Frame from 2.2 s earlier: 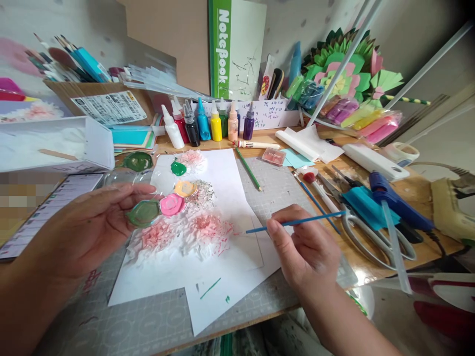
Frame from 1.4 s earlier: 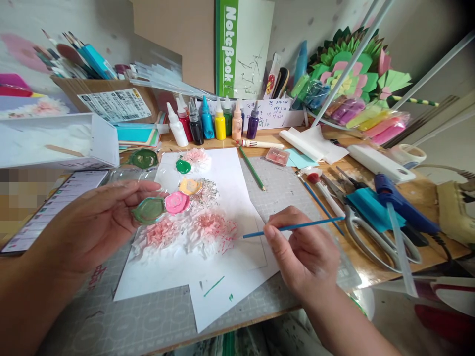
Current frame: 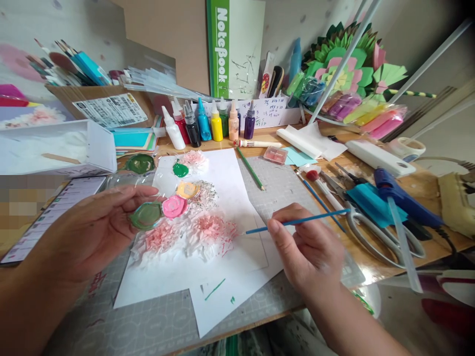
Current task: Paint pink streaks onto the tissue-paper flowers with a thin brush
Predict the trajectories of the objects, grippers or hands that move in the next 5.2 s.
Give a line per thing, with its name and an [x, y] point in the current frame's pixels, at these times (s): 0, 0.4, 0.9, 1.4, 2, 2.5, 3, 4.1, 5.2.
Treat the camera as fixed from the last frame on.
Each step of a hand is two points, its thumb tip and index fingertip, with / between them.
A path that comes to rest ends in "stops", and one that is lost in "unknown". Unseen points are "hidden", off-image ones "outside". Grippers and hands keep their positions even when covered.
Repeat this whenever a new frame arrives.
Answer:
thin blue paintbrush: [293, 222] [288, 222] [293, 219] [291, 220] [292, 218] [296, 217] [291, 213] [286, 210] [293, 210]
right hand: [272, 221]/[277, 240] [268, 223]/[280, 249] [271, 217]/[272, 228] [271, 219]/[274, 232] [272, 216]/[272, 226] [277, 215]/[275, 224] [269, 214]/[266, 218] [263, 213]/[259, 213] [267, 215]/[264, 216]

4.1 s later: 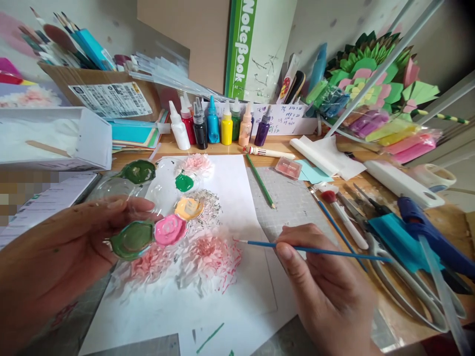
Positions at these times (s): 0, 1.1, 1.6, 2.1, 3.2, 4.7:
thin blue paintbrush: [313, 250] [324, 253] [320, 251] [324, 262] [318, 254] [290, 187]
right hand: [280, 246]/[278, 250] [285, 250]/[285, 255] [280, 250]/[279, 253] [283, 256]/[282, 261] [280, 252]/[277, 257] [272, 187]/[271, 193]

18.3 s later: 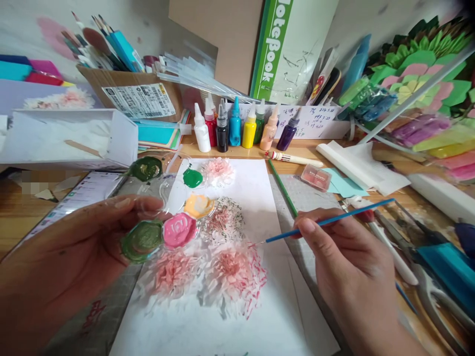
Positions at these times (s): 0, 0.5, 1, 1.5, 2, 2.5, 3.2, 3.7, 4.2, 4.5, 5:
thin blue paintbrush: [325, 222] [319, 222] [316, 220] [311, 219] [316, 223] [310, 226] [327, 228] hidden [334, 285] [339, 232] [311, 224]
clear plastic paint palette: [157, 206] [158, 207] [159, 207] [159, 207] [158, 206] [158, 206] [158, 207] [160, 219] [157, 222] [154, 213] [155, 210]
left hand: [133, 206]/[144, 201] [138, 206]/[147, 202] [137, 207]/[147, 202] [138, 208]/[148, 203] [139, 202]/[149, 200] [139, 201]/[148, 201] [139, 204]/[148, 202] [141, 210]/[154, 214] [142, 212]/[159, 219] [137, 207]/[151, 211] [137, 204]/[152, 208]
right hand: [299, 221]/[295, 227] [291, 221]/[289, 228] [290, 220]/[287, 228] [290, 217]/[288, 224] [291, 221]/[291, 231] [284, 224]/[283, 235] [293, 229]/[293, 236] [265, 289]/[257, 303] [277, 268]/[277, 280] [312, 227]/[313, 232] [285, 223]/[288, 230]

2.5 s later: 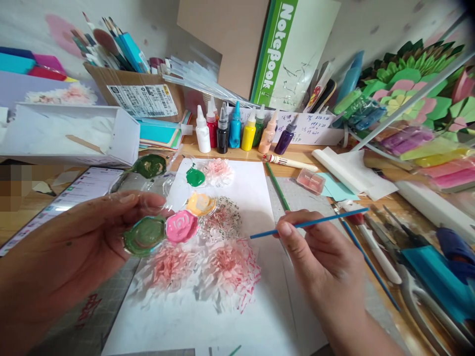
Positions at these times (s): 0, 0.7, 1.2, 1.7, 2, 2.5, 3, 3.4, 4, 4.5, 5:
thin blue paintbrush: [304, 224] [319, 226] [331, 315] [321, 270] [329, 229] [305, 223] [300, 221] [304, 218] [307, 220] [297, 221] [294, 225]
clear plastic paint palette: [160, 203] [160, 203] [162, 213] [160, 216] [157, 207] [158, 205] stops
left hand: [141, 196]/[150, 197] [141, 199]/[150, 198] [146, 204]/[157, 209] [146, 205]/[162, 214] [142, 201]/[154, 206] [142, 199]/[155, 203] [146, 201]/[160, 201] [143, 200]/[157, 202] [141, 200]/[156, 199] [139, 200]/[154, 200] [139, 199]/[157, 202]
right hand: [279, 222]/[279, 233] [287, 227]/[287, 233] [260, 277]/[254, 285] [272, 258]/[272, 266] [305, 224]/[305, 230] [280, 221]/[283, 228] [277, 220]/[278, 229] [281, 217]/[283, 226] [282, 217]/[281, 227] [274, 220]/[274, 228] [269, 224]/[267, 232]

